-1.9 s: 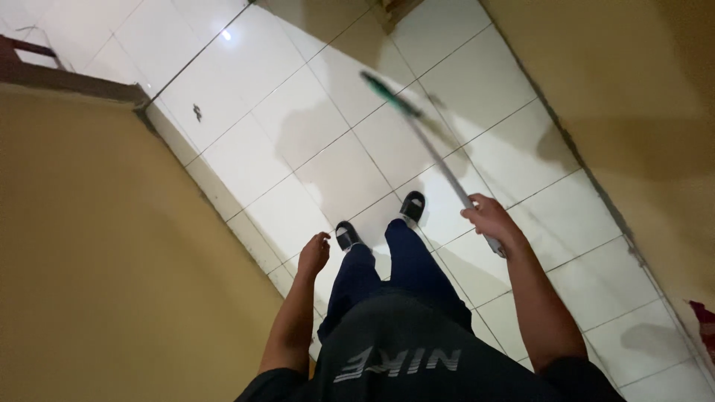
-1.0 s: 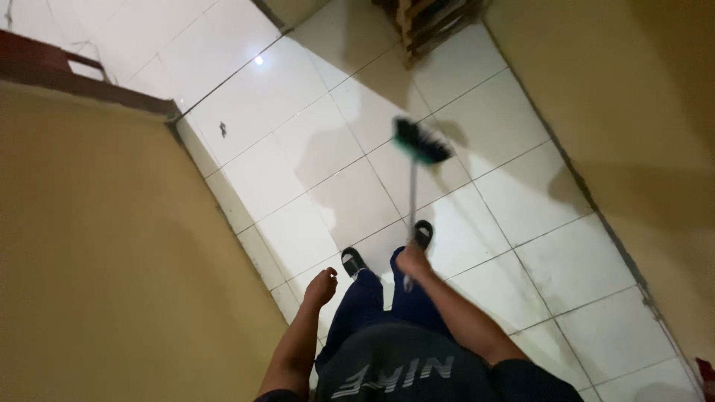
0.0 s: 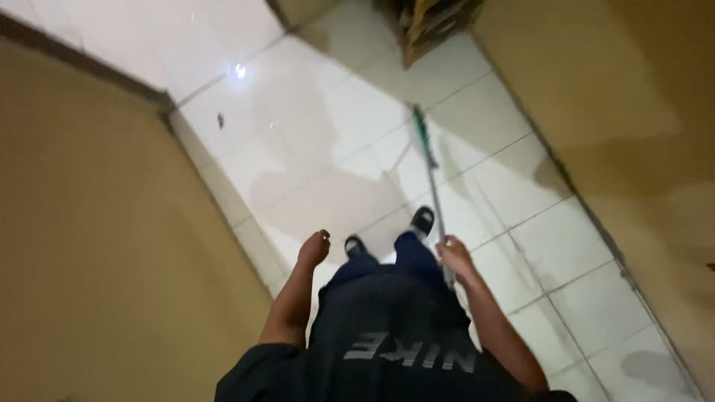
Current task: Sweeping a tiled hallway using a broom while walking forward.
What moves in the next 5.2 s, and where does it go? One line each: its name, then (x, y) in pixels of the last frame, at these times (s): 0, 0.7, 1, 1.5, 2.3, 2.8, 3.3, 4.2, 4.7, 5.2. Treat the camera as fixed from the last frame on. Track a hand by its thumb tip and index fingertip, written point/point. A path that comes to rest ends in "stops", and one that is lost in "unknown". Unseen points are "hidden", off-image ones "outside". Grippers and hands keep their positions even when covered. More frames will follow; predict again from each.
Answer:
broom with grey handle, green head and black bristles: (431, 181) (307, 160) (288, 149) (286, 155) (349, 195) (325, 186) (417, 227) (233, 119) (199, 147) (239, 190)
left hand: (330, 238)/(330, 234) (292, 294)/(294, 291) (292, 311)/(293, 310) (289, 310)/(292, 310) (293, 252)/(294, 243) (305, 297)/(308, 289) (303, 323)/(304, 315) (270, 300)/(271, 296) (251, 300)/(256, 299) (263, 292)/(267, 292)
right hand: (437, 243)/(441, 238) (341, 205)/(342, 200) (325, 186)/(334, 195) (331, 194)/(339, 202) (420, 266)/(433, 281) (377, 217)/(390, 223) (489, 280)/(500, 290) (276, 163)/(281, 166) (237, 176)/(250, 175) (302, 204)/(313, 197)

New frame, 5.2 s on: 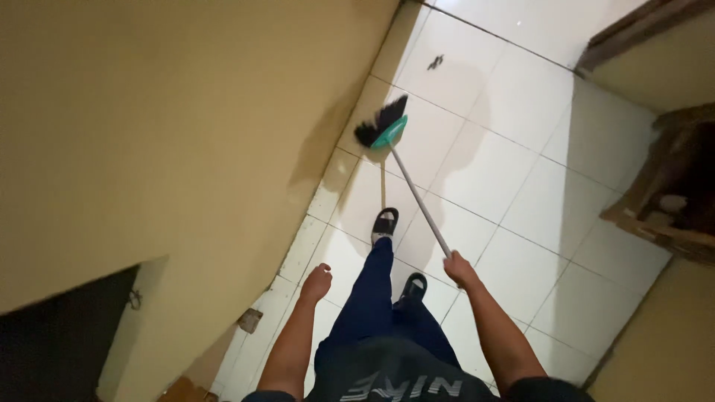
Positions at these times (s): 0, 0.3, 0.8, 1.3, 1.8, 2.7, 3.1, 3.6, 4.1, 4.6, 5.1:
broom with grey handle, green head and black bristles: (407, 176) (451, 259) (463, 282) (365, 220) (433, 285) (459, 256) (472, 346) (481, 351) (381, 281) (380, 280) (490, 395)
left hand: (331, 275)/(331, 271) (341, 286)/(342, 282) (348, 334)/(351, 328) (325, 366)/(326, 359) (310, 325)/(311, 323) (367, 305)/(375, 302) (330, 335)/(336, 331) (366, 342)/(377, 334) (322, 398)/(325, 388) outside/(319, 397) (325, 335)/(328, 327)
right hand: (441, 261)/(448, 258) (490, 352)/(495, 353) (507, 396)/(510, 401) (408, 273)/(418, 273) (476, 394)/(484, 394) (472, 343)/(472, 345) outside outside (435, 352)/(446, 353) (436, 345)/(450, 348) outside

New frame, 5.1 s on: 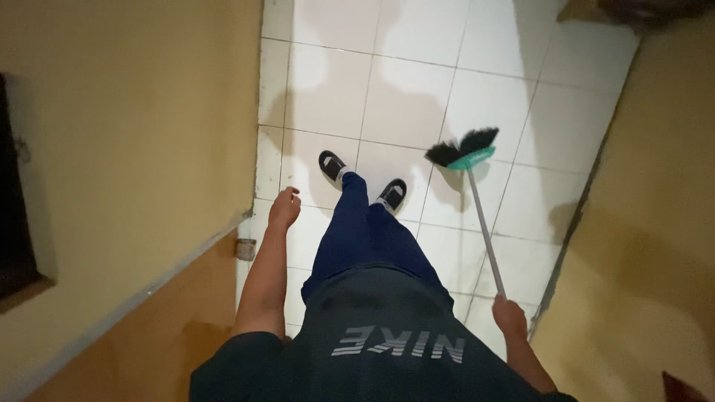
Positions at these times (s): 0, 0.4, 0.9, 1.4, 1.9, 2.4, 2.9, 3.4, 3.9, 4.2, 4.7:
broom with grey handle, green head and black bristles: (478, 207) (485, 151) (472, 172) (478, 244) (505, 137) (446, 37) outside outside outside outside (345, 55)
left hand: (295, 197)/(299, 193) (318, 214)/(320, 210) (304, 233)/(302, 229) (347, 191)/(347, 186) (343, 167)/(343, 159) (332, 158)/(327, 157) (321, 73)/(321, 72) (352, 108)/(351, 117) (392, 55)/(390, 60) (447, 95)/(443, 100) (543, 136)/(537, 141)
right hand: (496, 290)/(497, 306) (490, 253)/(484, 270) (475, 243)/(467, 262) (468, 349)/(463, 360) (485, 195)/(486, 208) (492, 142)/(496, 141) (460, 49)/(464, 55) outside outside (371, 38)/(368, 25) (405, 12)/(410, 7)

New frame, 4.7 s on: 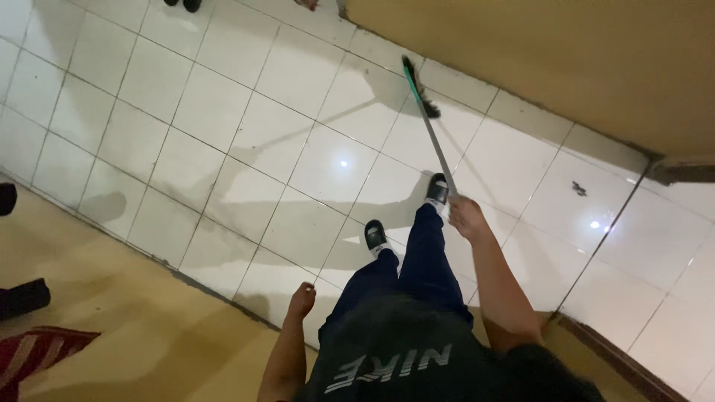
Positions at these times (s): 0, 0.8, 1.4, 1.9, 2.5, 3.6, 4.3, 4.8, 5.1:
broom with grey handle, green head and black bristles: (433, 136) (417, 96) (329, 107) (301, 147) (399, 189) (332, 149) (271, 210) (326, 181) (354, 213)
left hand: (318, 283)/(316, 280) (332, 247)/(333, 244) (339, 266)/(342, 262) (313, 273)/(315, 269) (339, 242)/(342, 236) (303, 237)/(303, 239) (231, 283)/(230, 282) (275, 283)/(272, 277) (304, 261)/(305, 255)
right hand: (447, 196)/(450, 200) (390, 137)/(393, 140) (341, 168)/(356, 159) (373, 199)/(379, 200) (376, 243)/(382, 244) (406, 241)/(409, 244) (411, 237)/(415, 239) (400, 234)/(406, 235) (408, 232)/(415, 233)

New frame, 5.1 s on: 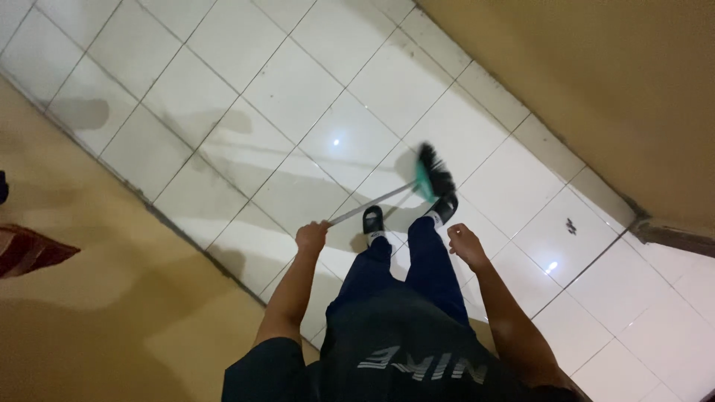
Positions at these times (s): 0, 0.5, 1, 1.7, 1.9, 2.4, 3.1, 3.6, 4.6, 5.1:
broom with grey handle, green head and black bristles: (387, 195) (317, 192) (334, 126) (377, 112) (361, 122) (392, 176) (441, 256) (407, 223) (411, 163) (370, 141)
left hand: (325, 230)/(324, 225) (250, 232)/(249, 229) (328, 230)/(330, 230) (421, 206)/(419, 216) (425, 212)/(418, 222) (367, 293)/(365, 298) (375, 359)/(378, 357) (370, 308)/(362, 296) (363, 278)/(361, 280) (368, 271)/(368, 271)
right hand: (449, 228)/(450, 231) (445, 222)/(446, 223) (398, 210)/(400, 209) (393, 192)/(399, 191) (408, 192)/(412, 185) (485, 226)/(492, 225) (503, 287)/(508, 291) (468, 258)/(477, 262) (502, 199)/(517, 203) (433, 178)/(441, 178)

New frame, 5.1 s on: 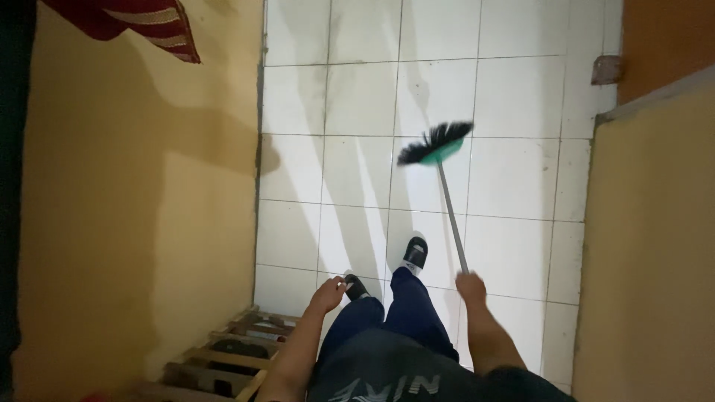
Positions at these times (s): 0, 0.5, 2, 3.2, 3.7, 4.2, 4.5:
broom with grey handle, green head and black bristles: (448, 197) (426, 143) (449, 70) (457, 84) (532, 203) (489, 112) (465, 12)
left hand: (345, 280)/(345, 279) (332, 277)/(332, 275) (358, 143)/(360, 146) (365, 148)/(364, 153) (388, 133)/(389, 136) (409, 128)/(411, 128) (415, 127)/(416, 128)
right hand: (459, 271)/(464, 277) (447, 227)/(456, 227) (489, 161)/(498, 177) (480, 188)/(482, 194) (485, 294)/(487, 301) (427, 139)/(433, 141) (463, 67)/(462, 74)

